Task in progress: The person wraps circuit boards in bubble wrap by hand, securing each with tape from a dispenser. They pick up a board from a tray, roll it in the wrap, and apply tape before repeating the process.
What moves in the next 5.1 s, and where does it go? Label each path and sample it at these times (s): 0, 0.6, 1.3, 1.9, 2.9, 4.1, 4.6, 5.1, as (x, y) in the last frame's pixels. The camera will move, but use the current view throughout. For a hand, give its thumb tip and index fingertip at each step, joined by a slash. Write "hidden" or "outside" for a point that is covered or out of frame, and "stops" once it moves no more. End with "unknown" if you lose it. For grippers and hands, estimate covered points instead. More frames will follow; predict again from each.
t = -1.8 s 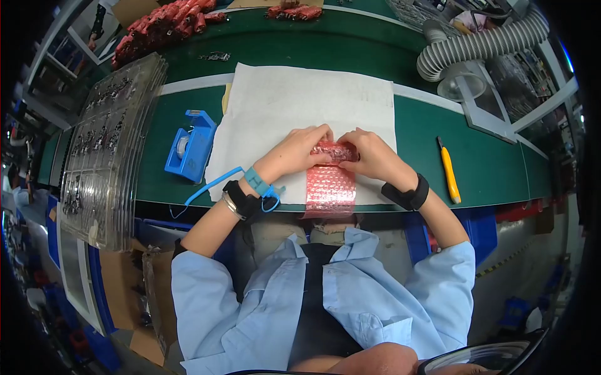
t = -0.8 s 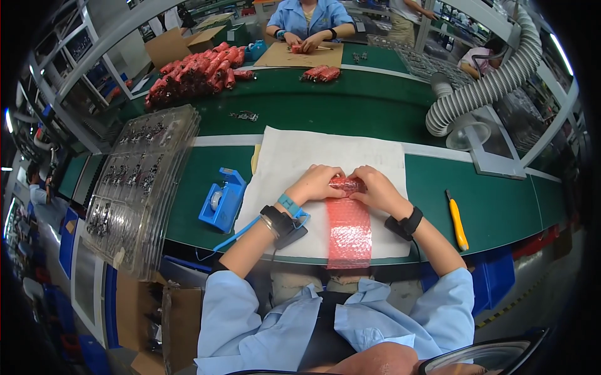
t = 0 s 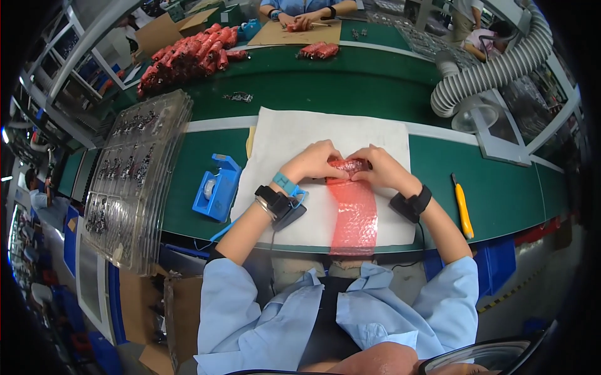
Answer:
circuit boards rolled in pink bubble wrap: (348, 168) (350, 169) (352, 165) (352, 159) (346, 162) (349, 161) (349, 160) (350, 154)
left hand: (345, 176)/(339, 160) (347, 178)/(340, 165) (348, 170)/(356, 156) (347, 167)/(352, 152) (343, 173)/(337, 150) (296, 177)/(289, 145) (302, 176)/(298, 148) (333, 139)/(332, 130)
right hand: (356, 179)/(349, 162) (352, 228)/(349, 198) (347, 229)/(344, 201) (345, 229)/(343, 200) (400, 178)/(394, 154) (361, 168)/(353, 152) (363, 166)/(354, 151) (364, 155)/(354, 146)

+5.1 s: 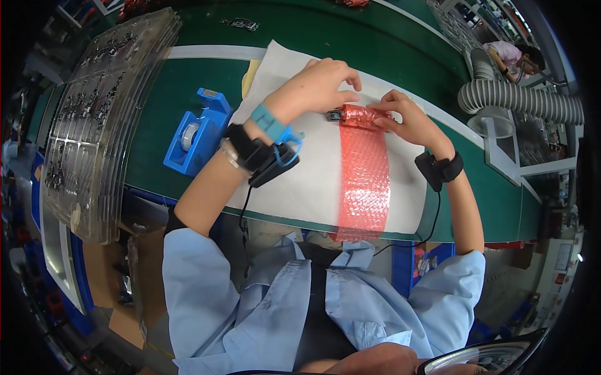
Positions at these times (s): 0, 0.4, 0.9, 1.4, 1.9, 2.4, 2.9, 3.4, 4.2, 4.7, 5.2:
yellow utility knife: (461, 198) (461, 198) (461, 198) (462, 207) (440, 155) (397, 153) (394, 143) (392, 128) (401, 132) (425, 145) (432, 149)
left hand: (355, 97)/(354, 86) (366, 119)/(359, 101) (362, 123)/(357, 106) (359, 121)/(350, 107) (360, 113)/(353, 104) (366, 115)/(357, 100) (369, 122)/(363, 105) (369, 123)/(363, 106) (365, 121)/(356, 106) stops
right hand: (380, 123)/(370, 109) (377, 117)/(368, 107) (457, 153)/(457, 134) (457, 193)/(460, 194) (432, 153)/(434, 148) (391, 161)/(391, 151) (387, 151)/(387, 137) (372, 132)/(378, 122) (383, 136)/(381, 125) (403, 144)/(409, 139) (413, 147)/(418, 142)

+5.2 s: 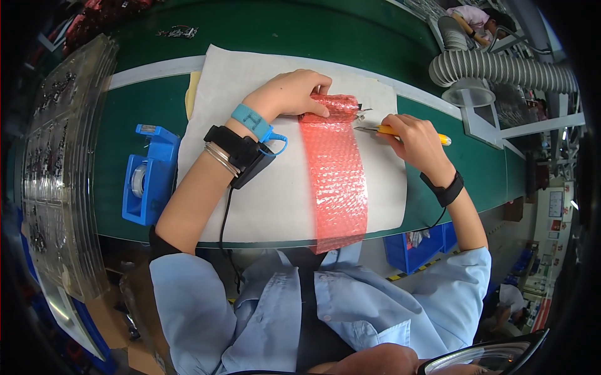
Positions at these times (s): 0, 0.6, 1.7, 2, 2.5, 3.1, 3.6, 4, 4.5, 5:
circuit boards rolled in pink bubble wrap: (331, 107) (331, 111) (328, 104) (330, 90) (316, 52) (281, 41) (274, 66) (288, 87) (293, 81) (297, 82)
pink bubble wrap strip: (336, 186) (336, 186) (336, 184) (336, 179) (343, 182) (362, 209) (339, 184) (305, 212) stops
yellow utility knife: (407, 133) (437, 158) stops
left hand: (326, 114)/(313, 97) (321, 119)/(317, 102) (321, 115)/(316, 94) (326, 106)/(320, 84) (324, 70)/(310, 54) (294, 55)/(285, 41) (286, 65)/(284, 65) (297, 76)/(303, 81) (278, 99)/(282, 92) (297, 112)/(298, 97)
right hand: (385, 134)/(390, 128) (367, 172)/(368, 135) (329, 129)/(344, 126) (332, 101)/(330, 106) (334, 99)/(331, 101) (351, 123)/(345, 113) (324, 121)/(330, 97) (293, 111)/(291, 96) (163, 130)/(149, 119) (172, 176)/(135, 154)

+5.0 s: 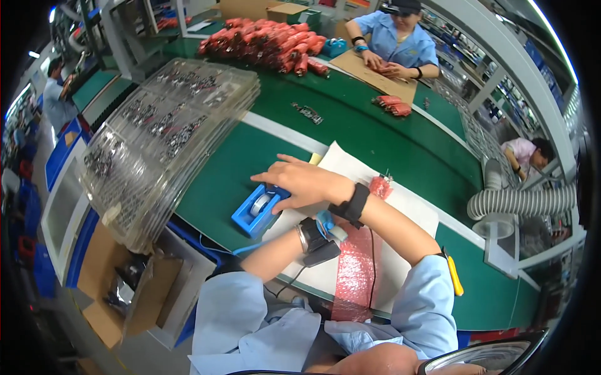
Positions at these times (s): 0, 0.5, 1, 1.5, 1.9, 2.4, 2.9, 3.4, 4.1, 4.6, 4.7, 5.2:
circuit boards rolled in pink bubble wrap: (377, 191) (370, 188) (355, 173) (361, 180) (355, 186) (243, 163) (249, 152) (255, 154) stops
pink bubble wrap strip: (355, 268) (355, 268) (357, 278) (407, 292) (410, 265) (356, 251) stops
blue tape dispenser: (261, 207) (264, 189) (277, 188) stops
piece of clear tape: hidden hidden hidden hidden hidden hidden hidden hidden hidden (296, 166) (298, 166) (311, 162)
left hand: (370, 213)/(374, 202) (362, 214)/(373, 203) (363, 178)/(363, 177) (368, 182)/(366, 184) (365, 196)/(364, 182) (257, 164)/(257, 153) (263, 149)/(260, 144) (266, 150)/(264, 145) stops
right hand: (275, 213)/(255, 182) (277, 199)/(272, 164) (332, 279)/(329, 245) (437, 286)/(440, 268) (423, 244)/(436, 225) (359, 195)/(359, 183) (299, 165)/(299, 170) (296, 171)/(293, 167) (284, 169)/(289, 168) (298, 161)/(305, 165) (308, 159)/(313, 164) (320, 151)/(323, 157)

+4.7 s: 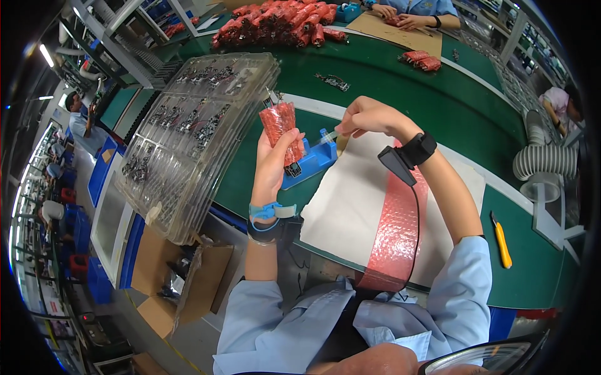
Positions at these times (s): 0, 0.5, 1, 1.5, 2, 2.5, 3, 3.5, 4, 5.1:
circuit boards rolled in pink bubble wrap: (283, 133) (282, 134) (283, 135) (282, 136) (329, 137) (389, 162) (389, 159) (384, 159) (387, 172) (375, 146)
piece of clear tape: (329, 137) (342, 131) (344, 135) (356, 129) (398, 139) (407, 165) (400, 155) (391, 145) (389, 158) hidden
left hand: (294, 129)/(291, 119) (293, 130)/(291, 121) (295, 131)/(291, 121) (295, 132)/(292, 123) (339, 133)/(342, 124) (411, 167)/(409, 147) (373, 137)/(406, 142) (360, 139)/(403, 144) (351, 142)/(408, 167) (340, 121)/(402, 126)
right hand: (337, 129)/(344, 133) (349, 118)/(354, 125) (347, 133)/(353, 137) (368, 132)/(373, 135) (407, 143)/(414, 141) (422, 174)/(434, 171) (414, 161)/(428, 161) (404, 153)/(415, 152) (400, 163)/(419, 152) (393, 135)/(416, 137)

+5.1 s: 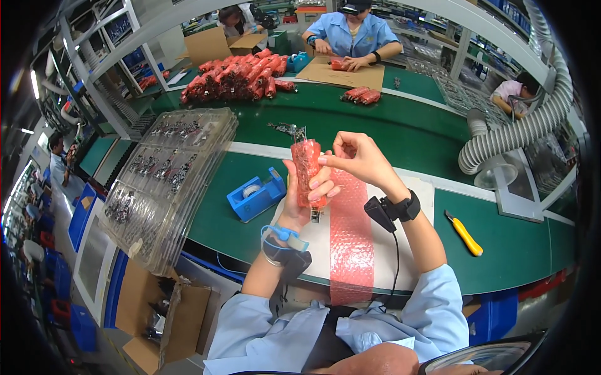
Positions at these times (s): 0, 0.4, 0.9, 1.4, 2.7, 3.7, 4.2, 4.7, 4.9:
circuit boards rolled in pink bubble wrap: (310, 173) (310, 173) (317, 173) (319, 174) (232, 166) (244, 167) (302, 167) (367, 182) (380, 185)
left hand: (279, 158)/(330, 153) (279, 159)/(328, 154) (291, 158)/(334, 156) (300, 158)/(333, 159) (211, 159)/(232, 156) (220, 154)/(250, 145) (275, 141)/(317, 151) (346, 159)/(361, 171) (363, 189)/(367, 184)
right hand: (324, 162)/(344, 160) (345, 169)/(330, 161) (349, 178)/(330, 168) (355, 169)/(334, 154) (279, 179)/(277, 179) (278, 158)/(279, 155) (314, 163)/(316, 121) (377, 190)/(376, 138) (395, 196)/(397, 148)

